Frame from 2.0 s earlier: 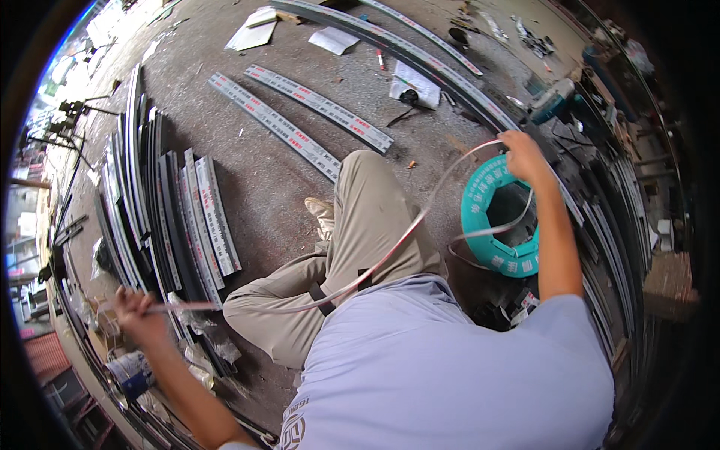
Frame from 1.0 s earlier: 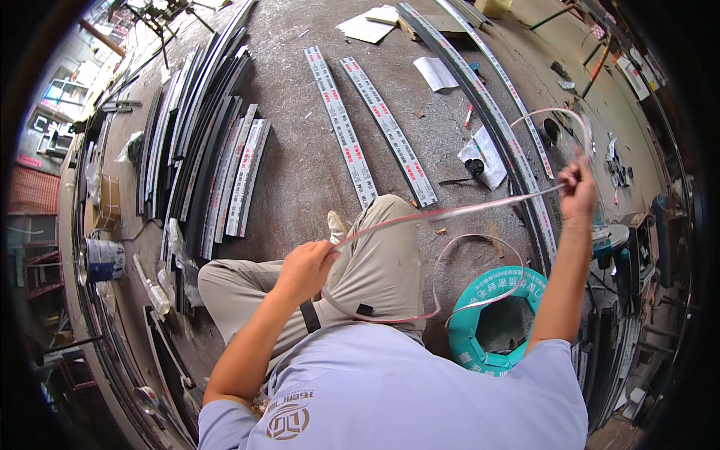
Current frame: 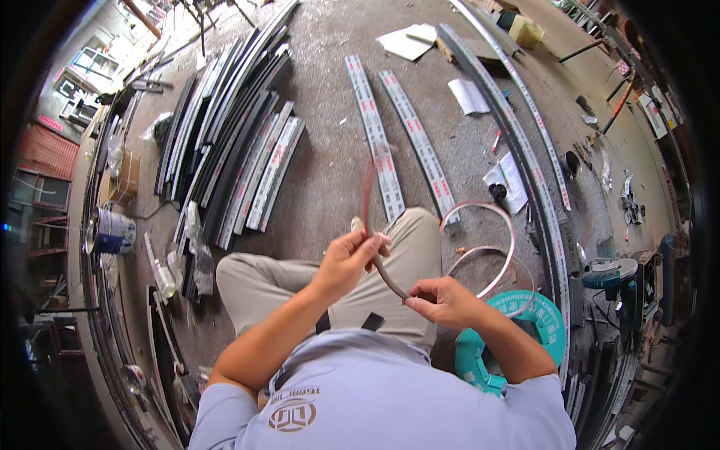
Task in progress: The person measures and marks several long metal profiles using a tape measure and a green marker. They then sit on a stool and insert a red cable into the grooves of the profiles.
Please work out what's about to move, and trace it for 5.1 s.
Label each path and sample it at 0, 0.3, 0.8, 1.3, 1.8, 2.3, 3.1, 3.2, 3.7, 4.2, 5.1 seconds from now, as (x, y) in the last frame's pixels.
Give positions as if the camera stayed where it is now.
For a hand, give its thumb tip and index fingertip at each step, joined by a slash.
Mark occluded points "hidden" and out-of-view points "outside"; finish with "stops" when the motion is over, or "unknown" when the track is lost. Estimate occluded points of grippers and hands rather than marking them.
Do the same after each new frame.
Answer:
red and grey sealing strip: (394, 287) (387, 300) (406, 299) (467, 234) (492, 229) (463, 274) (323, 176) (339, 159) (462, 203) (477, 209) (470, 240)
dark metal profile with printed film: (376, 135) (376, 135) (376, 135) (371, 120) (373, 98) (287, 130) (170, 236) (127, 233) (112, 338) (107, 337) (152, 261)
left hand: (377, 239)/(389, 243) (361, 245)/(376, 253) (361, 283)/(362, 269) (254, 317)/(236, 304) (257, 313)/(238, 298) (266, 279)/(238, 262) (171, 259)/(134, 252) (137, 262)/(105, 262) (79, 320)/(65, 328) (81, 320)/(65, 328) (170, 282)/(135, 273)
right hand: (408, 303)/(410, 306) (409, 309)/(407, 302) (377, 217)/(371, 220) (383, 201)/(406, 191) (395, 157)/(415, 157) (395, 182)/(397, 173) (318, 159)/(327, 173) (339, 142)/(346, 150) (424, 101)/(425, 99) (430, 124)/(423, 118) (454, 134)/(451, 109)

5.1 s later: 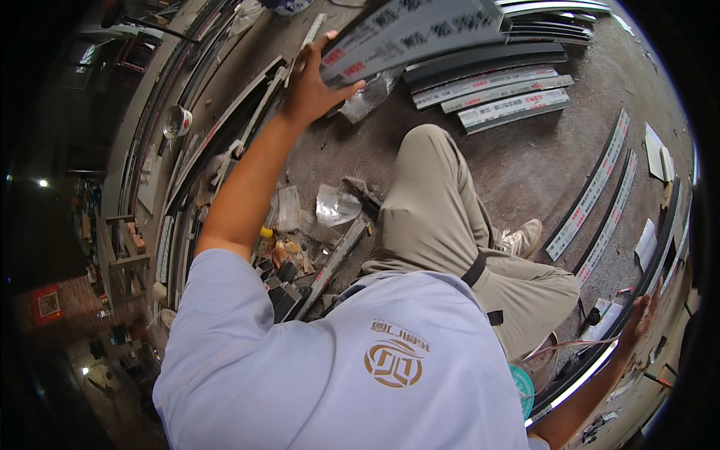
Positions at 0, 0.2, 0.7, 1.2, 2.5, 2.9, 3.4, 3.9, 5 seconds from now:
red and grey sealing strip: (579, 344) (566, 347) (559, 350) (573, 326) (575, 328) (577, 340) (565, 299) (542, 281) (547, 294)
dark metal profile with printed film: (366, 47) (392, 70) (435, 175) (465, 180) (466, 176) (469, 181) (430, 184) (438, 189) (438, 190)
left hand: (360, 85)/(331, 38) (378, 104)/(359, 53) (424, 181)/(443, 142) (467, 201)/(489, 163) (540, 246)/(576, 213) (535, 240)/(571, 218) (521, 268)/(549, 244) (502, 274)/(535, 210) (496, 266)/(533, 214)
right hand: (647, 297)/(658, 280) (632, 299)/(640, 282) (591, 282)/(595, 268) (606, 270)/(618, 249) (589, 251)/(591, 246) (568, 236)/(573, 224) (579, 314)/(574, 331) (553, 288)/(548, 307) (564, 309)/(561, 313)

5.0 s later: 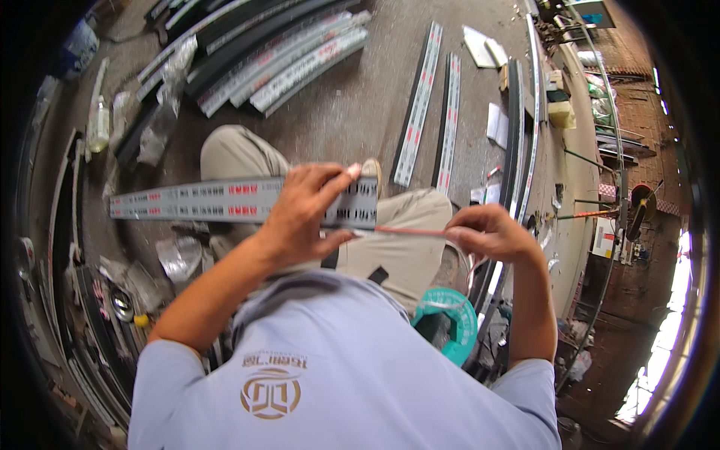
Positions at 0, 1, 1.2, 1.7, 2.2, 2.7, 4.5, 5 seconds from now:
red and grey sealing strip: (416, 232) (392, 228) (433, 230) (435, 231) (420, 233) (397, 230) (413, 214) (414, 217)
dark metal profile with printed film: (248, 200) (243, 200) (247, 198) (247, 198) (242, 200) (245, 199) (236, 185) (230, 187)
left hand: (347, 237)/(359, 170) (352, 235)/(363, 168) (363, 237)/(364, 168) (369, 239)/(368, 168) (370, 245)/(365, 171) (368, 242)/(370, 169) (383, 237)/(377, 164) (365, 229)/(347, 158)
right hand: (443, 236)/(442, 240) (407, 236)/(403, 238) (455, 235)/(454, 236) (458, 235)/(458, 239) (429, 232)/(433, 241) (399, 232)/(404, 234) (413, 219)/(414, 224) (408, 222)/(413, 227)

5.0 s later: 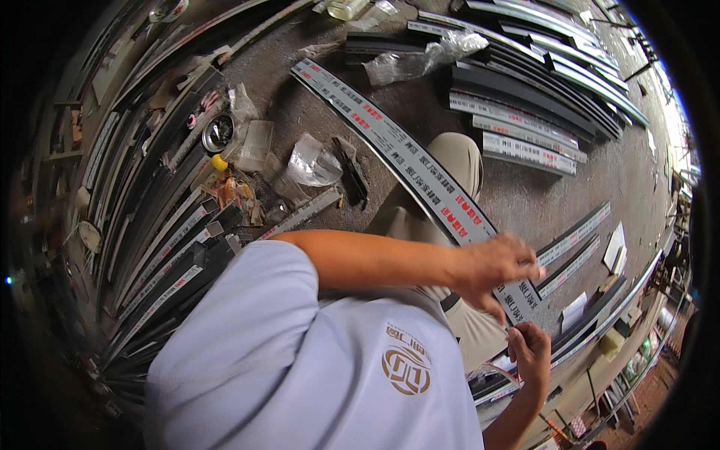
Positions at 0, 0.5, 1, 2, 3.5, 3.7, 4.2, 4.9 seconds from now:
red and grey sealing strip: (509, 328) (514, 360) (514, 360) hidden (495, 344) (514, 321) stops
dark metal profile with printed film: (416, 171) (421, 188) (421, 188) (421, 188) (417, 187) (418, 178) (422, 175) (424, 174)
black scissors: (352, 171) (356, 181) (345, 170) (546, 242) (559, 350) (545, 376) (503, 316) (502, 318)
left hand: (500, 315)/(541, 270) (362, 163)/(349, 158) (353, 172)/(335, 165) (531, 279)/(546, 248) (492, 308)/(536, 271) (506, 295)/(536, 250) (507, 285)/(532, 242) (507, 281)/(533, 241)
right hand: (512, 330)/(510, 336) (577, 345)/(569, 337) (574, 358)/(567, 351) (505, 299)/(537, 262) (545, 346)/(543, 340) (535, 380)/(524, 363) (485, 321)/(473, 320) (485, 319)/(470, 319)

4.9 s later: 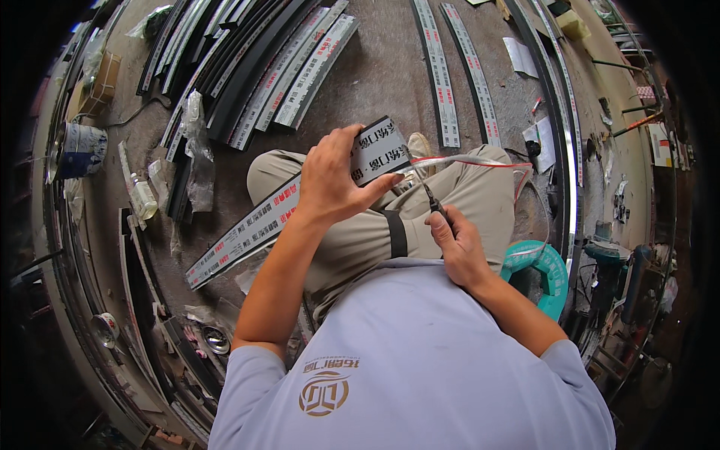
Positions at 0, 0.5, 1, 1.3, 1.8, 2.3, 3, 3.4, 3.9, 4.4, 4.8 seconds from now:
red and grey sealing strip: (467, 161) (460, 155) (479, 151) (479, 151) (479, 151) (490, 147) (439, 80) (337, 114) (427, 158) (572, 163) (441, 149)
dark metal profile with printed film: (287, 205) (282, 204) (283, 203) (280, 198) (278, 203) (275, 211) (253, 208) (257, 209) (257, 209) (257, 209) (276, 200)
black scissors: (433, 201) (431, 190) (468, 147) (437, 149) (387, 144) (383, 142) (383, 142) (383, 142) hidden hidden hidden
left hand: (395, 178)/(361, 129) (398, 181)/(362, 134) (400, 191)/(368, 146) (394, 188)/(360, 141) (385, 192)/(354, 144) (381, 211)/(364, 164) (385, 169)/(380, 165) (354, 107)/(367, 97) (454, 176)/(455, 164) (400, 198)/(390, 165) (370, 183)/(359, 160)
right hand: (431, 218)/(430, 227) (427, 206)/(434, 210) (466, 160)/(449, 178) (427, 157)/(434, 157) (390, 151)/(398, 140) (426, 130)/(427, 117) (476, 114)/(471, 114) (439, 125)/(428, 118) (429, 142)/(412, 131) (642, 77)/(626, 51) (460, 157)/(459, 150)

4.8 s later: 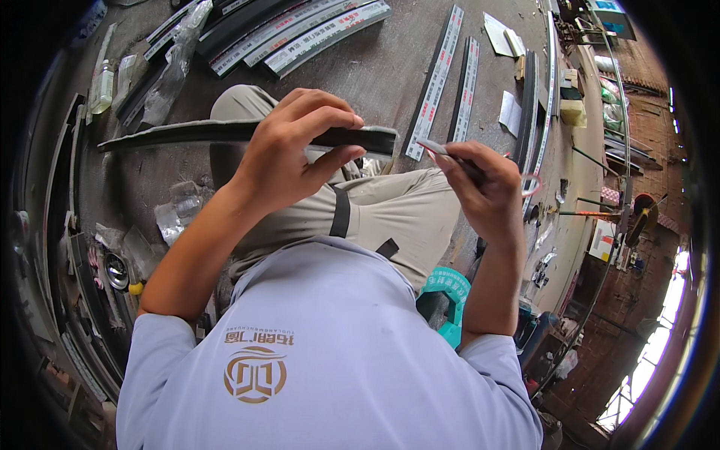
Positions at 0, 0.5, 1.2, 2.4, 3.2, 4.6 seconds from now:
red and grey sealing strip: (436, 148) (410, 151) (402, 150) (424, 157) (426, 161) (420, 158)
left hand: (353, 150)/(357, 123) (357, 152)/(376, 120) (355, 150)/(371, 126) (359, 151)/(387, 142) (358, 153)/(381, 143) (351, 150)/(381, 142)
right hand: (444, 164)/(445, 158) (419, 166)/(419, 155) (421, 160)/(419, 151) (459, 172)/(463, 179) (454, 173)/(452, 182) (424, 173)/(430, 167)

